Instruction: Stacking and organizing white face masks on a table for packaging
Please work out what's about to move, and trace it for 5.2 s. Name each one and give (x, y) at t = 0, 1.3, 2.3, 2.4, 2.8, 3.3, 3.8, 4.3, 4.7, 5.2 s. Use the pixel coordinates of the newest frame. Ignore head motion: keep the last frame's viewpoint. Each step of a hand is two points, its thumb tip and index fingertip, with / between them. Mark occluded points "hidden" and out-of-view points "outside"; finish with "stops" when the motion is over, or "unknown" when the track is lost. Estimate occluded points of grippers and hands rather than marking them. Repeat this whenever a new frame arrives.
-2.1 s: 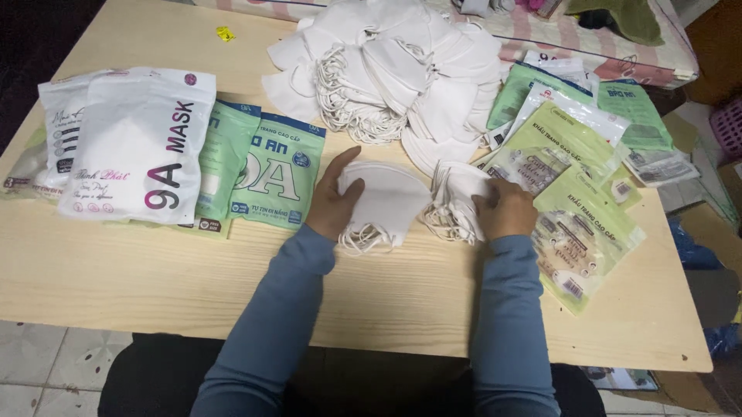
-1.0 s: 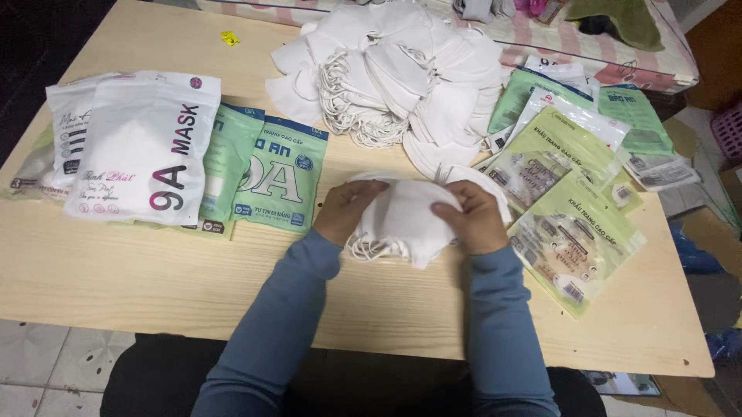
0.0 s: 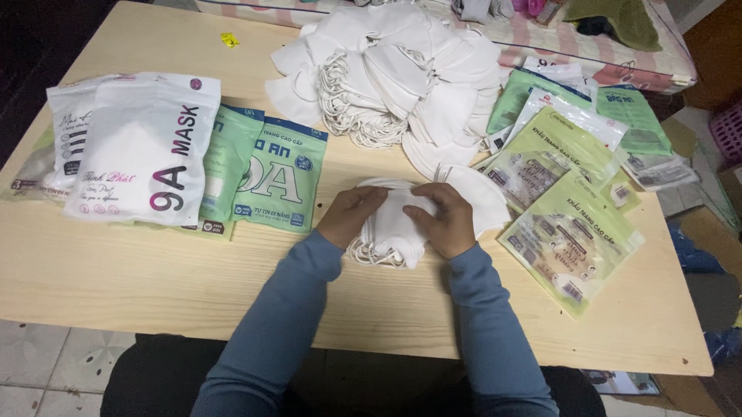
white face mask: (479, 197) (417, 224) (399, 211) (399, 210) (399, 217) (399, 217) (401, 216) (398, 215) hidden hidden
white face mask: hidden (470, 191) (470, 191) (470, 191) (470, 191) (466, 195) (467, 196) (504, 203) (400, 219) (405, 217)
left hand: (388, 187)/(395, 191) (382, 188)/(384, 192) (373, 187)/(378, 182) (371, 188)/(376, 182) (377, 195)/(383, 188) (378, 195)/(384, 188) (378, 195)/(386, 188) (375, 195)/(384, 188) (370, 190)/(379, 189) (379, 195)/(384, 185)
right hand: (407, 206)/(414, 192) (431, 210)/(440, 196) (467, 203)/(493, 185) (467, 204)/(492, 187) (470, 202)/(489, 190) (480, 200)/(485, 196) (481, 204)/(485, 192) (496, 182)/(499, 169) (417, 204)/(412, 193) (457, 189)/(460, 171)

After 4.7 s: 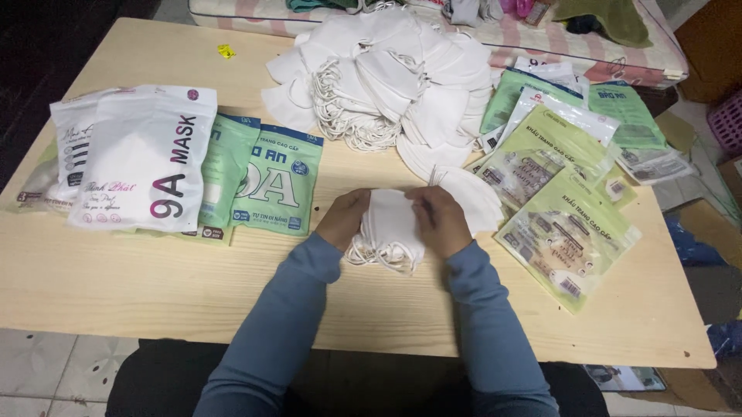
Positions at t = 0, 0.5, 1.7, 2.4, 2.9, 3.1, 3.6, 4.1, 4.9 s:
stack of white face masks: (388, 227) (391, 226) (388, 226) (387, 218) (330, 182) (330, 183) (385, 213) (381, 213) (388, 218)
small stack of white face masks: hidden hidden hidden hidden (376, 226) (374, 227) (456, 202) (456, 209) (456, 209)
white face mask: (473, 197) (473, 197) (452, 220) (398, 213) hidden hidden hidden hidden hidden
white face mask: hidden hidden hidden hidden hidden hidden (463, 190) (455, 188) (394, 213)
left hand: (368, 193)/(376, 192) (376, 198)/(381, 189) (374, 199)/(383, 190) (375, 190)/(380, 179) (318, 164)/(325, 165) (314, 167)/(319, 168) (362, 184)/(370, 174) (358, 186)/(368, 178) (369, 191)/(379, 180)
right hand: (414, 206)/(408, 195) (453, 190)/(456, 173) (459, 194)/(465, 187) (436, 181)/(435, 181) (377, 236)/(396, 186) (375, 234)/(387, 191) (468, 199)/(487, 174) (479, 180)/(478, 176) (469, 182)/(471, 176)

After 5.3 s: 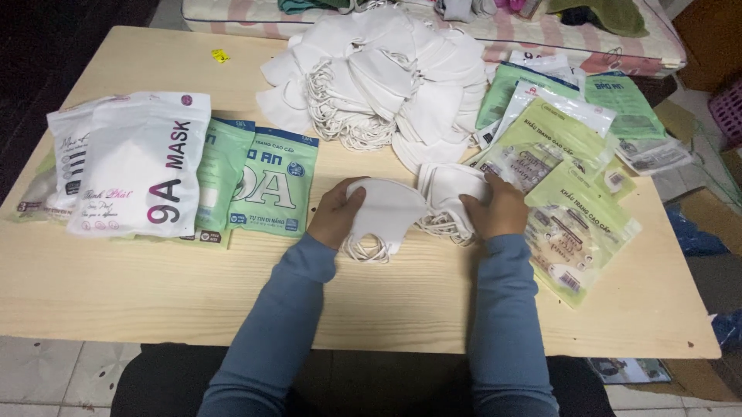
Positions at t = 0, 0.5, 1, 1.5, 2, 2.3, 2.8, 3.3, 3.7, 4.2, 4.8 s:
white face mask: (458, 193) (460, 184) (387, 216) (385, 214) (380, 217) hidden hidden hidden hidden hidden hidden
white face mask: hidden hidden (473, 194) (473, 194) (413, 193) (391, 216) (386, 213) stops
white face mask: hidden hidden hidden hidden hidden (458, 193) (458, 193) (458, 193) (443, 190) (444, 190) (453, 193)
right hand: (464, 195)/(487, 175) (482, 174)/(494, 169) (404, 197)/(412, 188) (410, 192)/(415, 188) (440, 179)/(446, 178) (413, 193)/(418, 188) (423, 186)/(427, 183) (462, 198)/(483, 172) (472, 191)/(478, 183) (472, 193)/(481, 185) (479, 188)/(481, 179)

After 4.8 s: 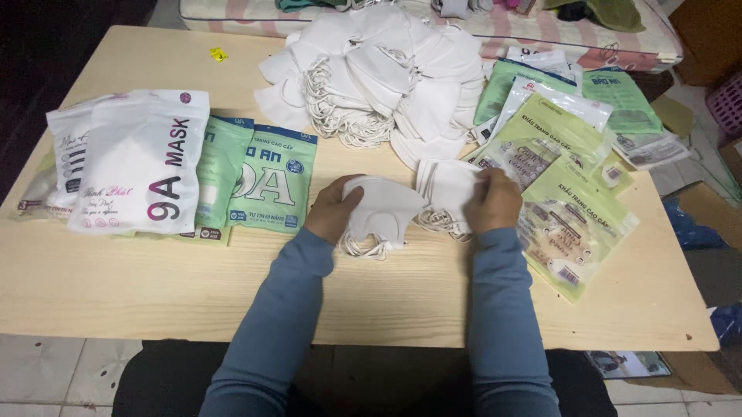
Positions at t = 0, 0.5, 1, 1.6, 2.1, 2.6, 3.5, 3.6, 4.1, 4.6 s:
white face mask: (452, 190) (392, 210) (383, 210) (388, 207) (387, 205) hidden hidden hidden hidden hidden
white face mask: hidden (467, 191) (467, 191) (467, 191) (451, 190) (396, 212) (378, 206) (375, 203) (369, 200) hidden
white face mask: hidden hidden hidden hidden hidden (475, 189) (450, 190) (452, 191) (456, 190) (399, 210)
left hand: (359, 188)/(363, 176) (356, 185)/(363, 175) (373, 202)/(367, 167) (364, 196)/(382, 206) (361, 196)/(378, 190) (377, 184)/(381, 191) (360, 185)/(365, 181) (359, 183)/(365, 176) (350, 179)/(356, 169) (365, 184)/(381, 182)
right hand: (478, 186)/(480, 177) (416, 191)/(410, 178) (406, 198)/(401, 188) (462, 195)/(485, 175) (472, 185)/(475, 178) (418, 197)/(422, 185) (473, 185)/(483, 179) (479, 181)/(483, 174) (482, 172)/(493, 166) (422, 191)/(428, 183)

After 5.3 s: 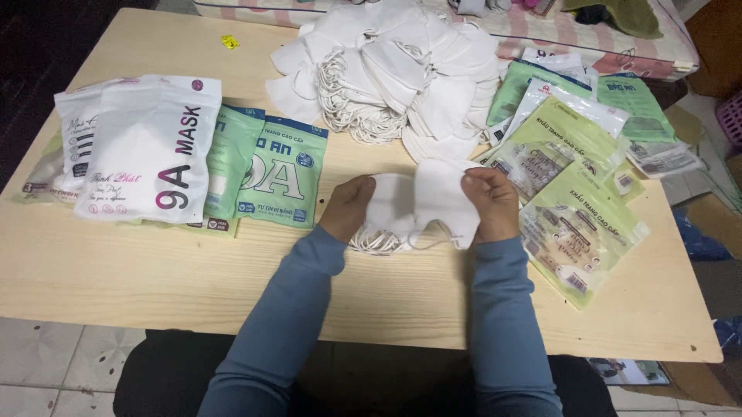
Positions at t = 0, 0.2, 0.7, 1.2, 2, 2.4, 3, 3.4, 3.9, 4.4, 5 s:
white face mask: (445, 199) (407, 211) (400, 205) (395, 204) (386, 206) hidden hidden hidden hidden hidden hidden
white face mask: hidden (471, 187) (471, 187) (458, 188) (442, 190) (402, 209) (400, 209) (400, 210) hidden hidden hidden
white face mask: hidden hidden hidden hidden hidden (480, 190) (456, 187) (467, 163) (395, 207) stops
left hand: (370, 179)/(382, 178) (373, 183)/(388, 182) (372, 181)/(384, 174) (369, 180)/(378, 175) (369, 180)/(378, 176) (381, 185)/(388, 180) (370, 191)/(373, 156) (371, 196)/(385, 185) (379, 185)/(385, 190) stops
right hand: (463, 179)/(470, 171) (427, 189)/(435, 179) (468, 177)/(473, 173) (474, 192)/(482, 186) (461, 179)/(463, 175) (415, 197)/(416, 192) (465, 192)/(490, 168) (489, 170)/(499, 168) (408, 199)/(413, 192) (468, 197)/(498, 173) (499, 172)/(503, 171)

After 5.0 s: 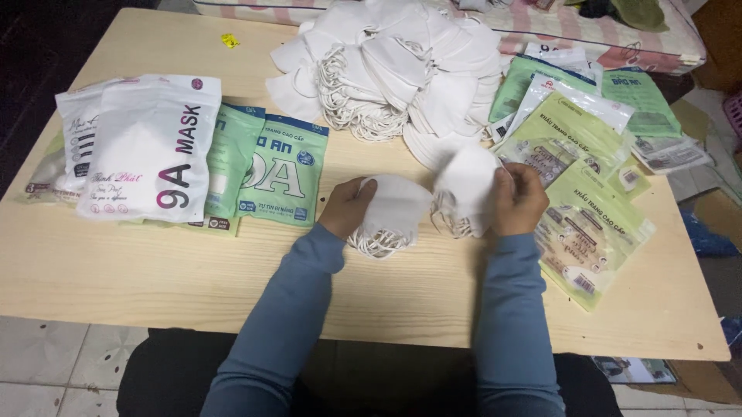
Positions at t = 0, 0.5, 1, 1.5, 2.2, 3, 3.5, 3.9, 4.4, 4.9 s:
white face mask: (468, 185) (406, 213) (399, 209) (396, 208) (391, 210) hidden hidden hidden hidden hidden
white face mask: hidden (468, 188) (468, 188) (461, 188) (444, 193) (396, 211) (380, 198) hidden hidden hidden
white face mask: hidden hidden hidden hidden hidden (478, 186) (438, 201) (401, 206) (396, 197) (398, 207)
left hand: (376, 180)/(383, 183) (382, 178)/(392, 188) (381, 189)/(385, 176) (371, 192)/(387, 185) (375, 181)/(385, 183) (377, 180)/(382, 177) (363, 172)/(375, 164) (381, 179)/(392, 172) (362, 168)/(372, 160) (373, 179)/(383, 173)
right hand: (501, 170)/(506, 168) (423, 194)/(426, 186) (469, 178)/(473, 171) (469, 193)/(490, 177) (472, 175)/(475, 171) (417, 185)/(422, 178) (465, 175)/(466, 176) (420, 186)/(423, 182) (464, 197)/(495, 173) (479, 191)/(492, 179)

